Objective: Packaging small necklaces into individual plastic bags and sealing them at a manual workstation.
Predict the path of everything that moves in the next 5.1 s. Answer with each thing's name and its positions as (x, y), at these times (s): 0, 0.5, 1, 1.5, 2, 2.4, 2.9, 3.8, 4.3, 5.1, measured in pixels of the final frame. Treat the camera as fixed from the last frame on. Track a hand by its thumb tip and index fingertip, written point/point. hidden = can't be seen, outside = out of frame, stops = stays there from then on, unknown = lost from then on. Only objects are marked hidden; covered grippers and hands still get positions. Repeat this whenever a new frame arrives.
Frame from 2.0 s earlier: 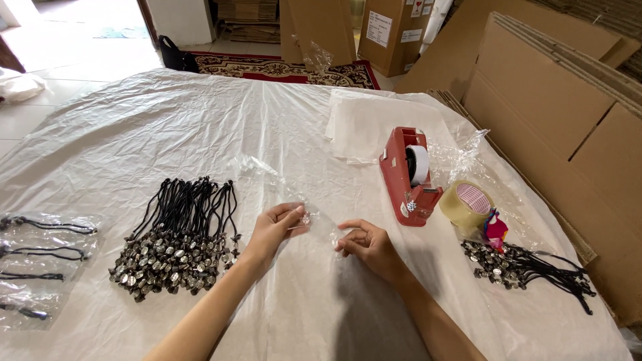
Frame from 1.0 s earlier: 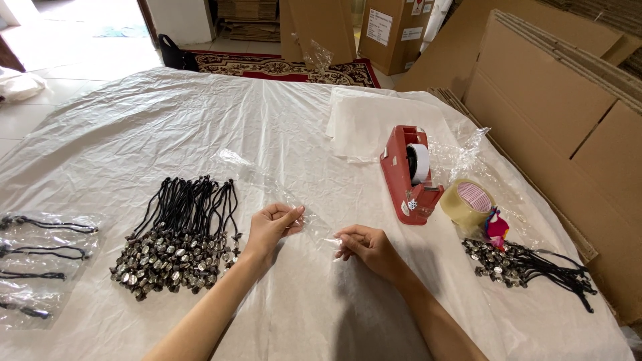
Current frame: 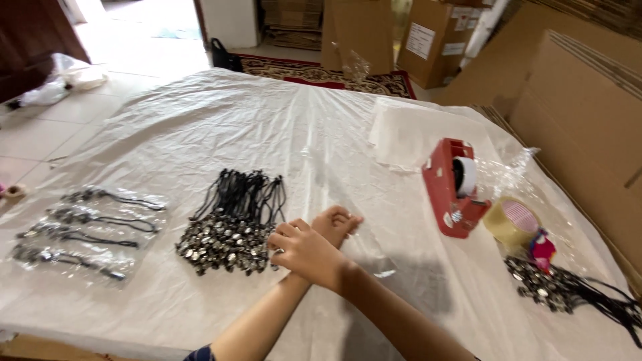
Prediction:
clear plastic bag: (343, 209) (327, 187) (344, 206) (337, 204) (329, 201) (330, 201) (331, 204) (343, 208) (342, 206) (337, 210)
black cord necklace with metal charms: hidden (280, 215) (444, 192) (427, 272) (389, 264) (403, 252) (407, 249) stops
left hand: (362, 217)/(352, 216) (318, 221)/(302, 219) (358, 216)/(348, 215) (354, 211)/(345, 213) (348, 205)/(338, 212) (351, 208)/(340, 214) (354, 210)/(343, 214) (364, 211)/(323, 183) (382, 243)/(378, 223) (377, 239)/(376, 238)
right hand: (277, 257)/(277, 260) (287, 225)/(288, 211) (454, 160)/(456, 148) (398, 243)/(396, 238) (372, 260)/(375, 253) (388, 245)/(391, 238) (393, 240)/(396, 238) (388, 244)/(390, 242) (386, 246)/(389, 244) (389, 251)/(398, 246)

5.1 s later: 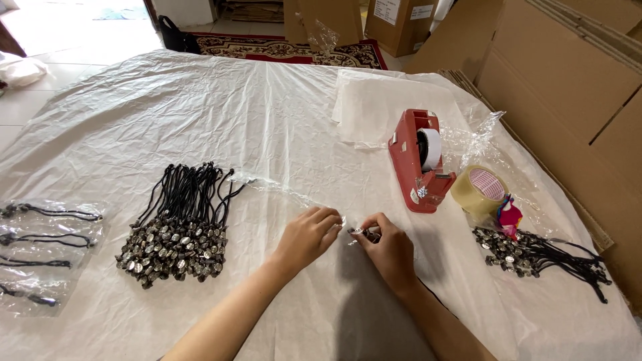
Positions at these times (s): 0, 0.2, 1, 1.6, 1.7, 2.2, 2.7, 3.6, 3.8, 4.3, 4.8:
clear plastic bag: (295, 199) (296, 198) (292, 199) (293, 199) (294, 199) (294, 198) (295, 198) (297, 197) (298, 197) (307, 193) (307, 196)
black cord necklace with metal charms: (372, 238) (374, 237) (372, 236) (351, 235) (351, 234) (368, 238) (367, 235) (362, 236) (359, 236) (362, 235) (365, 236)
left hand: (339, 225)/(339, 225) (338, 227)/(337, 227) (340, 224)/(340, 221) (340, 232)/(343, 224) (340, 231)/(343, 224) (338, 232)/(342, 225) (346, 237)/(345, 215) (334, 250)/(344, 248) (333, 251)/(343, 248) (338, 261)/(352, 251) (325, 234)/(340, 217)
right hand: (353, 237)/(363, 231) (359, 239)/(361, 224) (355, 235)/(357, 230) (354, 243)/(349, 241) (356, 245)/(350, 240) (361, 242)/(358, 232) (356, 237)/(355, 229) (353, 238)/(358, 234) (348, 243)/(359, 225) stops

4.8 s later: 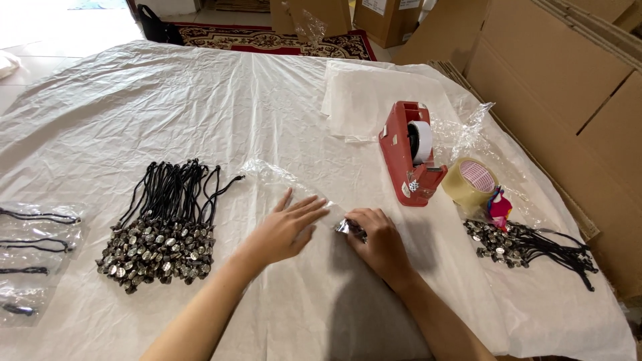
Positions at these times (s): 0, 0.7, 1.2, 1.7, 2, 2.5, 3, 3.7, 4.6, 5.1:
clear plastic bag: (296, 193) (301, 187) (301, 188) (297, 189) (289, 194) (296, 190) (301, 184) (297, 188) (298, 189) (308, 187)
black cord necklace with metal charms: (356, 232) (352, 229) (347, 224) (349, 224) (346, 225) (357, 232) (350, 227) (348, 226) (354, 239) (351, 249)
left hand: (316, 231)/(330, 214) (330, 238)/(328, 233) (346, 264)/(342, 257) (347, 266)/(346, 256) (347, 266)/(346, 256) (329, 225)/(331, 216) (331, 235)/(338, 216) (330, 237)/(338, 218) (331, 235)/(334, 223) (338, 248)/(334, 230)

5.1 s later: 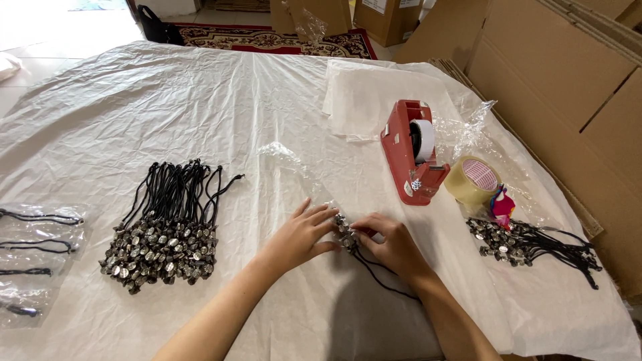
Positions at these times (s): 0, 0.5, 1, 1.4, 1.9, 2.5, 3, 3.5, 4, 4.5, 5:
clear plastic bag: (310, 187) (309, 185) (316, 182) (305, 190) (299, 190) (297, 191) (294, 195) (325, 222) (366, 193) (344, 215) (327, 238)
black cord necklace with metal charms: (354, 249) (351, 251) (345, 237) (339, 240) (344, 244) (355, 231) (355, 230) (382, 190) (375, 145) (352, 173) (348, 189)
left hand: (341, 248)/(336, 230) (340, 256)/(335, 230) (339, 236)/(340, 226) (334, 229)/(335, 223) (337, 229)/(329, 228) (333, 224)/(330, 224) (336, 229)/(337, 224) (362, 192)/(359, 180) (362, 117)/(358, 108) (355, 148)/(347, 137) (351, 166)/(343, 153)
right hand: (355, 235)/(350, 227) (353, 242)/(341, 227) (350, 230)/(344, 222) (348, 232)/(344, 224) (340, 247)/(336, 242) (351, 235)/(349, 222) (352, 231)/(348, 227) (369, 180)/(369, 169) (393, 187)/(395, 113) (350, 206)/(351, 183) (365, 196)/(352, 186)

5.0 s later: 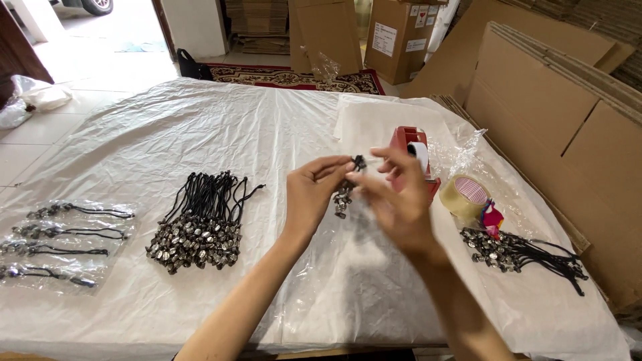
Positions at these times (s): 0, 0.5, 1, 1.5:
clear plastic bag: (333, 221) (334, 224) (345, 230) (341, 230)
black cord necklace with metal charms: (350, 183) (369, 172) (383, 178) (372, 183)
left hand: (352, 164)/(347, 156) (367, 170)/(361, 161) (382, 172)/(376, 162) (374, 161)/(370, 155)
right hand: (361, 184)/(351, 173) (385, 168)/(374, 135) (382, 146)/(389, 138) (381, 148)/(386, 136)

